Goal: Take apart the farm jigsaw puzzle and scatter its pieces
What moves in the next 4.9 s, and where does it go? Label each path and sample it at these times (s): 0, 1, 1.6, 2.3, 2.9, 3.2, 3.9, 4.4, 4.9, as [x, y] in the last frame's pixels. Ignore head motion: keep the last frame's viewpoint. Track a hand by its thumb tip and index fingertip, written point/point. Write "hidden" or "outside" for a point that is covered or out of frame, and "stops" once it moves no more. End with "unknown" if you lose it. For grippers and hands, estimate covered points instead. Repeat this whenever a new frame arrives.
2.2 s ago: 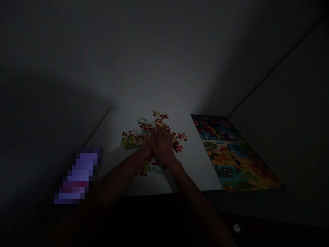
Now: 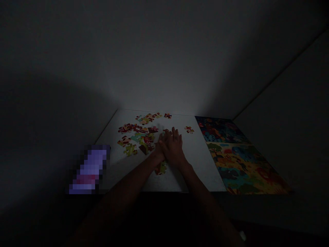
left hand: [171, 143]/[175, 135] [179, 134]/[175, 126] [170, 131]/[168, 124] [163, 140]/[164, 134] [172, 135]/[166, 127] [165, 125]/[162, 120] [150, 150]/[148, 141] [168, 144]/[169, 136] [173, 135]/[175, 129]
right hand: [159, 141]/[165, 130] [158, 160]/[174, 146] [161, 154]/[170, 145] [172, 140]/[174, 133] [175, 136]/[173, 134] [176, 135]/[175, 134] [177, 142]/[181, 137] [166, 155]/[171, 142] [164, 155]/[172, 140]

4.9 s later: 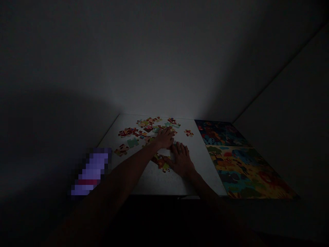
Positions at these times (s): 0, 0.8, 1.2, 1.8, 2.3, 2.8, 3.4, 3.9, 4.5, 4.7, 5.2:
brown and green jigsaw corner piece: hidden [155, 160] [155, 160] [155, 160] [155, 160] [155, 160] [155, 160] [155, 160] [155, 160] [155, 160] [164, 170]
left hand: [173, 139]/[175, 132] [152, 135]/[150, 128] [155, 141]/[152, 132] [154, 142]/[151, 134] [154, 140]/[154, 133] [157, 140]/[154, 131] unknown
right hand: [164, 158]/[172, 143] [163, 149]/[171, 137] [163, 138]/[170, 130] [147, 130]/[149, 127] [154, 145]/[159, 135] [171, 155]/[181, 146] [170, 140]/[177, 135] [159, 131]/[166, 126] [169, 164]/[178, 151] [171, 151]/[181, 143] [167, 133]/[173, 128]

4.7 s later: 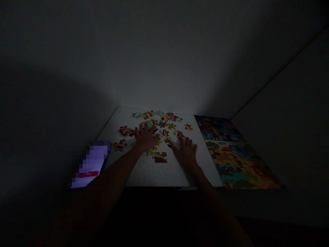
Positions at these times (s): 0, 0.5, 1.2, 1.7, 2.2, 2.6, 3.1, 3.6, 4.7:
brown and green jigsaw corner piece: [161, 157] [165, 163] stops
left hand: [159, 135]/[154, 126] [160, 142]/[159, 134] [163, 144]/[164, 136] [164, 141]/[162, 132] [161, 136]/[157, 128] [160, 128]/[154, 122] [164, 119]/[159, 114] [170, 118]/[171, 114] [153, 137]/[150, 130]
right hand: [171, 145]/[180, 137] [167, 127]/[173, 122] [160, 119]/[162, 114] [165, 124]/[167, 123] [167, 130]/[169, 126] [168, 130]/[169, 128] [167, 130]/[167, 128] [169, 128]/[167, 129] [177, 131]/[179, 127]

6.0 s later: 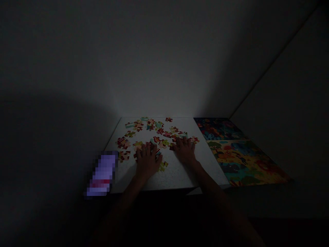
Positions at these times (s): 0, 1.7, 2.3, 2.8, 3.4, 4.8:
left hand: [159, 155]/[155, 145] [182, 150]/[184, 142] [179, 138]/[181, 132] [151, 138]/[149, 132] [152, 143]/[141, 137] [168, 157]/[170, 154]
right hand: [174, 145]/[178, 138] [169, 152]/[172, 141] [175, 152]/[187, 142] [174, 145]/[186, 136] [173, 140]/[182, 130] [154, 136]/[159, 130]

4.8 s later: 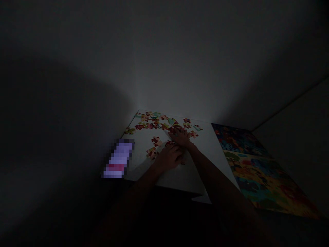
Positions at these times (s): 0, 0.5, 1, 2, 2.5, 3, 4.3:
left hand: [181, 157]/[183, 155] [184, 154]/[185, 149] [183, 142]/[185, 137] [160, 160]/[158, 147] [169, 143]/[167, 134] unknown
right hand: [169, 134]/[174, 128] [154, 140]/[154, 137] [185, 147]/[189, 139] [190, 140]/[201, 134] [190, 132]/[197, 128] [178, 133]/[185, 130] [194, 137]/[195, 132]

